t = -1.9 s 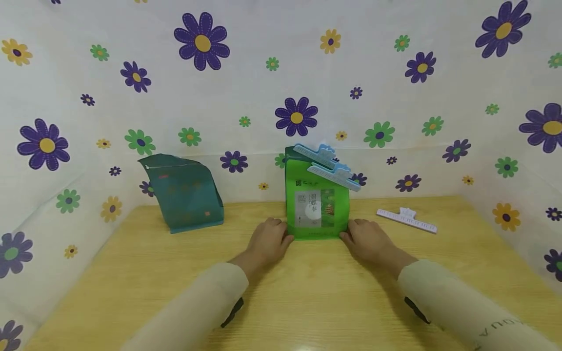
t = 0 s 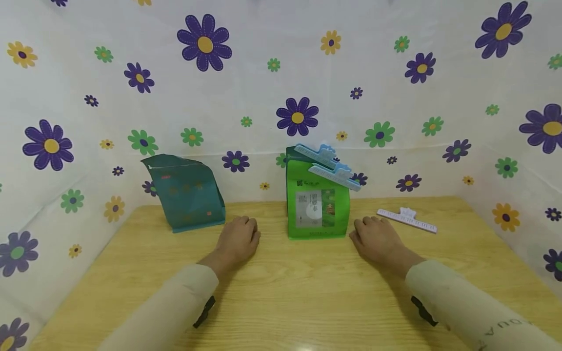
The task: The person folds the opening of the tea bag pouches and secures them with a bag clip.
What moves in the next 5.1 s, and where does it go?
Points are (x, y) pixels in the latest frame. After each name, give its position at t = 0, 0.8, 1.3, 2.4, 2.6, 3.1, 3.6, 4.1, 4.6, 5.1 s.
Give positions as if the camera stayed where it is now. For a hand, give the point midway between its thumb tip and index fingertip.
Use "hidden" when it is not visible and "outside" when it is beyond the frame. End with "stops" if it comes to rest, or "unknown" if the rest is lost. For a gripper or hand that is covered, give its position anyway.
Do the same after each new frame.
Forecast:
dark teal tea pouch: (188, 193) (188, 193) (188, 193) (188, 193) (189, 192) (190, 194) (193, 197) (197, 201) (206, 205) (217, 213)
left hand: (250, 230) (230, 228) (213, 228) (181, 223) (169, 221) (171, 219) (176, 221) (181, 225) (187, 230) (197, 233)
right hand: (342, 228) (360, 230) (374, 230) (400, 222) (406, 221) (401, 227) (398, 230) (397, 234) (393, 237) (387, 237)

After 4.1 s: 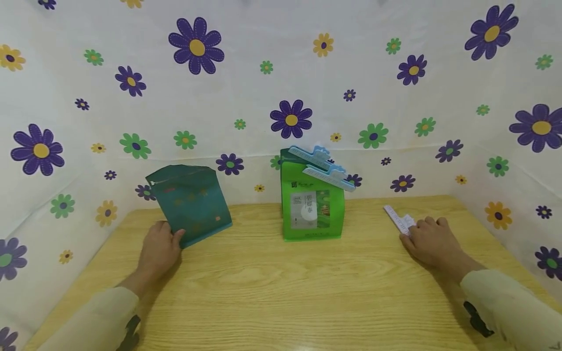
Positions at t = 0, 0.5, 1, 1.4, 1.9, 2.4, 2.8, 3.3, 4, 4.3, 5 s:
dark teal tea pouch: (191, 204) (200, 208) (212, 216) (217, 218) (226, 223) (231, 225) (238, 229) (247, 233) (257, 236) (261, 236) (278, 234)
lilac bag clip: (401, 223) (399, 225) (393, 225) stops
left hand: (175, 229) (181, 233) (192, 237) (198, 233) (206, 236) (211, 239) (216, 242) (222, 246) (231, 247) (236, 246) (252, 246)
right hand: (391, 235) (388, 237) (382, 237) (379, 236) (380, 236) (379, 239) (379, 240) (374, 237) (360, 235) (356, 237) (344, 236)

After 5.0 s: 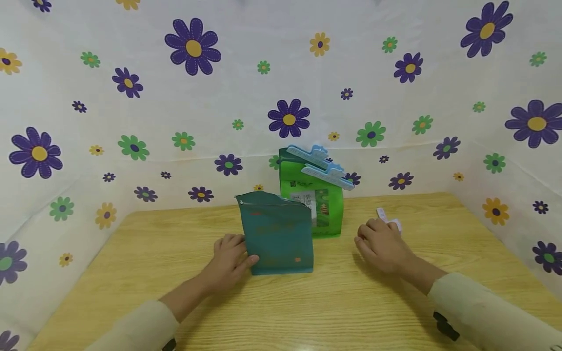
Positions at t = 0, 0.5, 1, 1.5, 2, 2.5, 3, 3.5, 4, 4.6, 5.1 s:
dark teal tea pouch: (278, 233) (287, 233) (298, 231) (305, 227) (312, 228) stops
left hand: (252, 246) (261, 246) (265, 250) (272, 246) (277, 247) (275, 225) (284, 187) (309, 186) (309, 191) stops
right hand: (343, 235) (337, 237) (328, 241) (325, 247) (327, 246) (340, 225) (332, 205) (330, 204) (331, 198) (323, 203) (324, 207)

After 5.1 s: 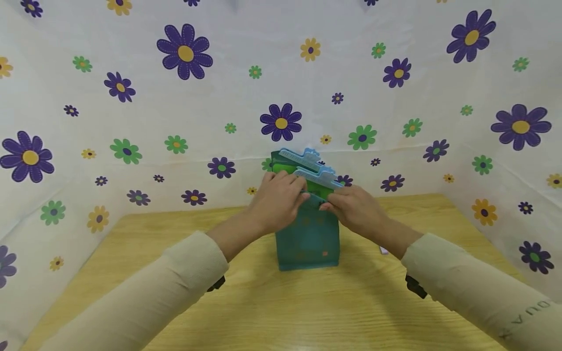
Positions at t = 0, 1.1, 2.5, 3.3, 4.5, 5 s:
lilac bag clip: (383, 251) (383, 251) (383, 232) (367, 209) (356, 209) (340, 207)
right hand: (316, 209) (352, 195) (366, 217) (357, 204) (349, 205) (334, 202)

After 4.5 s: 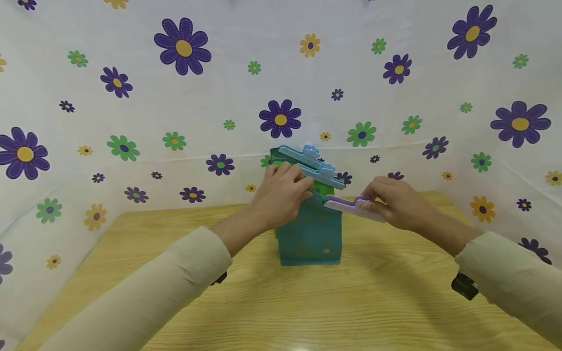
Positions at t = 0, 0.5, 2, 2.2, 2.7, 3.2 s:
lilac bag clip: (356, 207) (340, 205) (320, 197) stops
left hand: (300, 191) (302, 188) (280, 187) (274, 195) (265, 216) (271, 236)
right hand: (349, 202) (334, 199) (327, 208) (329, 216) (329, 237) (330, 246)

